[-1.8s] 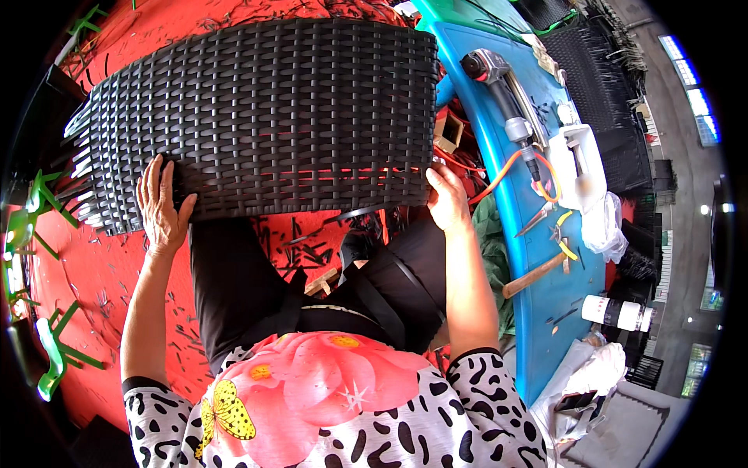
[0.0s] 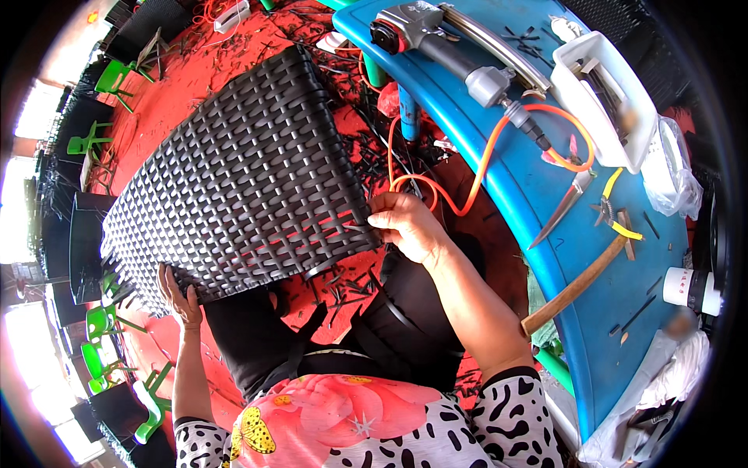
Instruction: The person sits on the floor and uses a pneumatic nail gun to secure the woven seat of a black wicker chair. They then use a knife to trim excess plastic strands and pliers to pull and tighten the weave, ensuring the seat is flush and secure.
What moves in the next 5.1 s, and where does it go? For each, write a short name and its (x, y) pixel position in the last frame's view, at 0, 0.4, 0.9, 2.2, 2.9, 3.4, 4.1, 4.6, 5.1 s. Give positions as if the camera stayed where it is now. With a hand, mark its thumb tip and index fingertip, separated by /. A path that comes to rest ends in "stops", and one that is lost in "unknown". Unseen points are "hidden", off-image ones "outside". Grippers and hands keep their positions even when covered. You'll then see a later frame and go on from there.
black woven wicker chair: (240, 187) (241, 187) (239, 188) (235, 188) (233, 187) (231, 187) (230, 186) (212, 199) (197, 209)
left hand: (189, 284)/(166, 267) (187, 286)/(166, 267) (184, 286)/(165, 269) (180, 289)/(162, 272) (179, 288)/(161, 271) (179, 288)/(161, 271) (179, 285)/(161, 268) (167, 288)/(149, 277) (162, 295)/(143, 282)
right hand: (370, 215)/(368, 213) (371, 225)/(360, 221) (366, 213)/(350, 217) (363, 239)/(342, 226) (356, 240)/(342, 218) (355, 240)/(338, 214) (352, 240)/(341, 205) (335, 257)/(327, 231) (335, 290)/(320, 269)

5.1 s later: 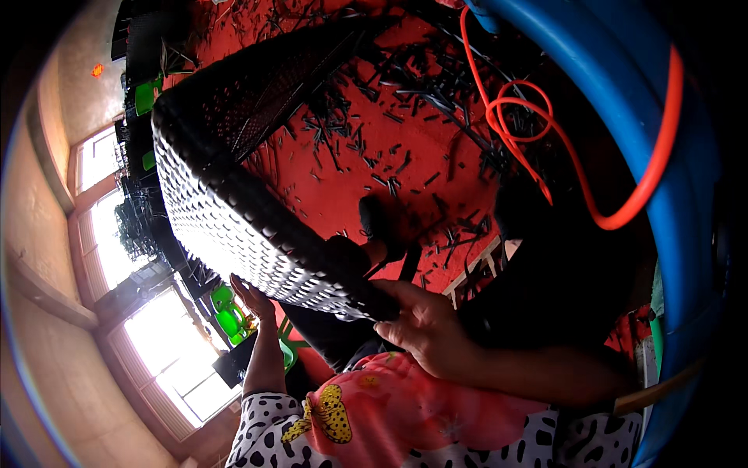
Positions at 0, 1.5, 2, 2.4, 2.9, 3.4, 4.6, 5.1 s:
black woven wicker chair: (240, 216) (211, 335) (265, 273) (275, 235) (271, 224) (263, 235) (253, 264) (251, 262)
left hand: (249, 286)/(231, 276) (284, 309)/(278, 303) (280, 296)/(273, 292) (278, 276)/(267, 273) (273, 264)/(259, 266) (274, 283)/(254, 283) (407, 309)/(373, 313) (405, 311)/(373, 315)
right hand: (375, 327)/(367, 285) (300, 411)/(259, 362) (322, 397)/(286, 351) (351, 350)/(335, 306) (415, 293)/(399, 278) (418, 274)/(413, 275) (410, 280)/(404, 268) (411, 280)/(404, 266)

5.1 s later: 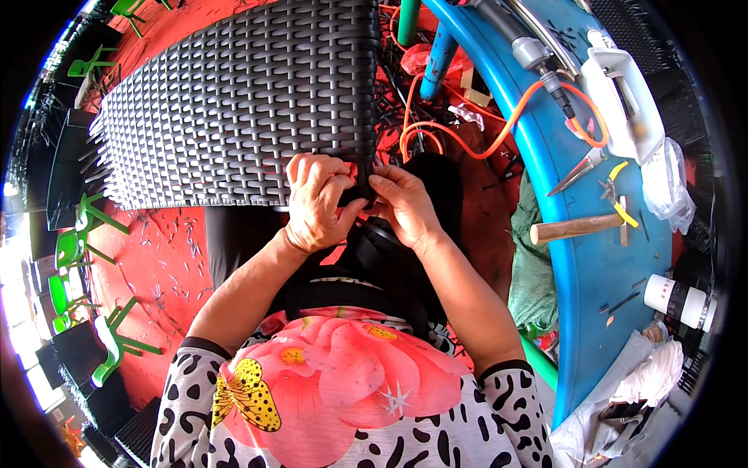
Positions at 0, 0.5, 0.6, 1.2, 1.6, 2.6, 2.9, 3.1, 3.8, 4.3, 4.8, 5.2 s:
black woven wicker chair: (240, 111) (243, 110) (244, 104) (238, 96) (240, 98) (233, 109) (234, 107) (241, 108) (245, 113) (243, 117) stops
curved metal knife: (577, 171) (577, 171) (577, 171) (577, 171) (577, 171) (582, 189) (453, 155) (404, 202) (391, 185) stops
right hand: (374, 178)/(364, 172) (372, 185)/(365, 180) (375, 184)/(374, 173) (628, 152)/(627, 145) (618, 207)/(624, 193) (595, 191)/(594, 185) (491, 204)/(477, 153) (425, 230)/(408, 195) (422, 215)/(398, 186) (430, 205)/(401, 180) (431, 198)/(403, 177) (436, 204)/(411, 183)

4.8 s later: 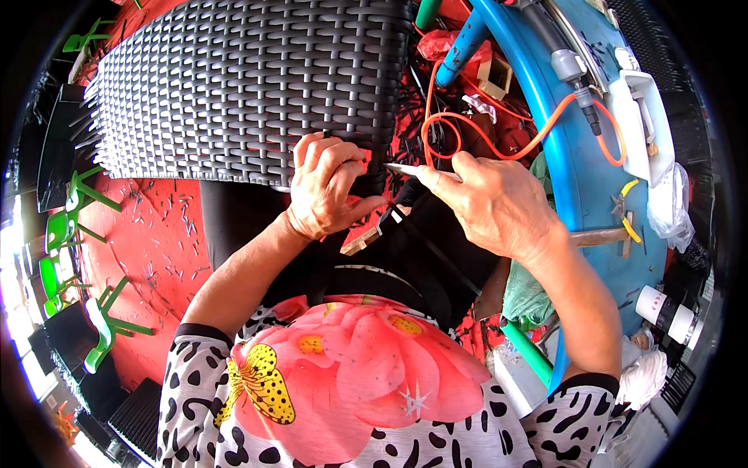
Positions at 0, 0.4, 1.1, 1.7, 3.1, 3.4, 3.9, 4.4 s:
curved metal knife: (415, 172) (416, 177) (413, 179) (407, 179) (375, 175) (367, 166) stops
left hand: (382, 202)/(361, 169) (383, 202)/(362, 170) (381, 201)/(364, 165) (377, 200)/(365, 165) (327, 173)/(339, 167) (321, 169)/(335, 165) (319, 164)/(335, 164) (320, 163)/(336, 164)
right hand: (453, 196)/(426, 170) (458, 202)/(433, 177) (454, 204)/(429, 183) (444, 207)/(427, 183) (410, 198)/(388, 172) (403, 186)/(380, 162) (404, 195)/(377, 159) (401, 198)/(379, 163)

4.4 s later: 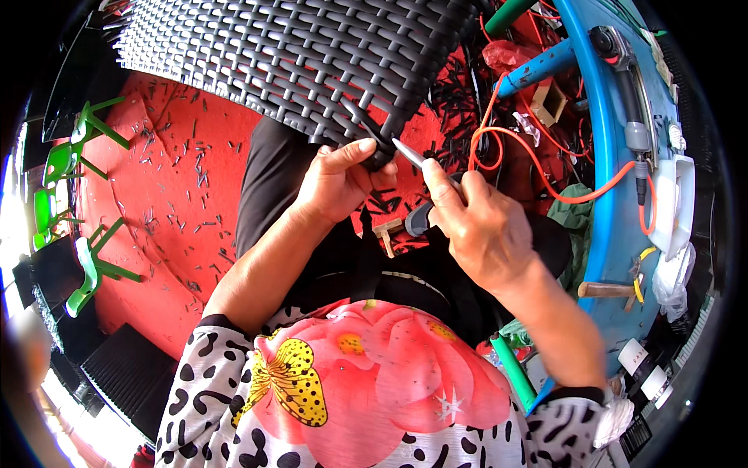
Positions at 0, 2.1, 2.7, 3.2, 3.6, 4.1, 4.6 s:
black woven wicker chair: (286, 49) (288, 47) (289, 33) (292, 38) (296, 43) stops
curved metal knife: (416, 159) (420, 156) (412, 147) (419, 142) (411, 136) (413, 136) (399, 125)
left hand: (363, 144)/(380, 150) (366, 136)/(385, 159) (384, 115)/(386, 128) (373, 128)/(384, 139) (369, 120)/(384, 129) (371, 127)/(381, 138) (356, 115)/(366, 126)
right hand: (446, 207)/(434, 164) (470, 193)/(441, 154) (442, 191)/(429, 154) (464, 181)/(438, 145) (443, 180)/(425, 141) (455, 169)/(434, 135) (442, 160)/(413, 125)

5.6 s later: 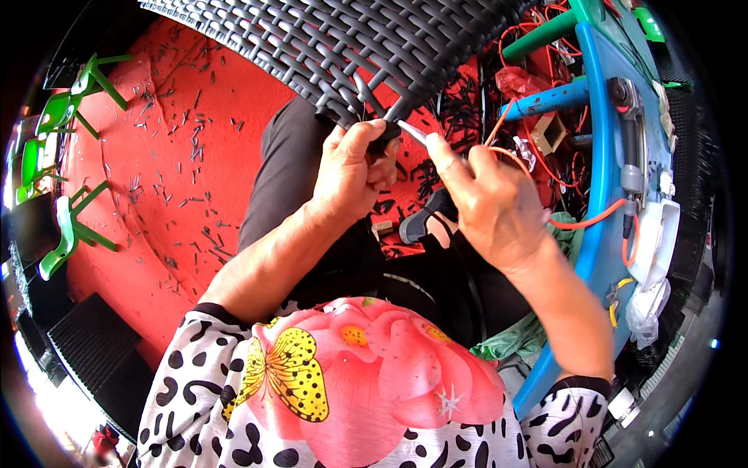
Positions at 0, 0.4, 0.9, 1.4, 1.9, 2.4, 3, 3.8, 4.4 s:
black woven wicker chair: (339, 37) (344, 36) (347, 35) (337, 40) (347, 34) (351, 23) (347, 28) (340, 22) (347, 27)
curved metal knife: (418, 136) (415, 131) (413, 123) (416, 128) (407, 122) (406, 114) (425, 141) (411, 131) (454, 130)
left hand: (377, 121)/(383, 136) (377, 111)/(387, 133) (373, 105)/(382, 125) (374, 115)/(387, 137) (371, 111)/(381, 131) (373, 114)/(382, 133) (376, 121)/(385, 145) (374, 122)/(380, 133) (386, 129)/(390, 142)
right hand: (464, 179)/(436, 135) (436, 174)/(428, 135) (433, 168)/(424, 129) (453, 171)/(431, 132) (413, 148)/(417, 121) (399, 124)/(402, 107) (429, 160)/(434, 137) (414, 149)/(416, 132) (411, 141)/(429, 153)

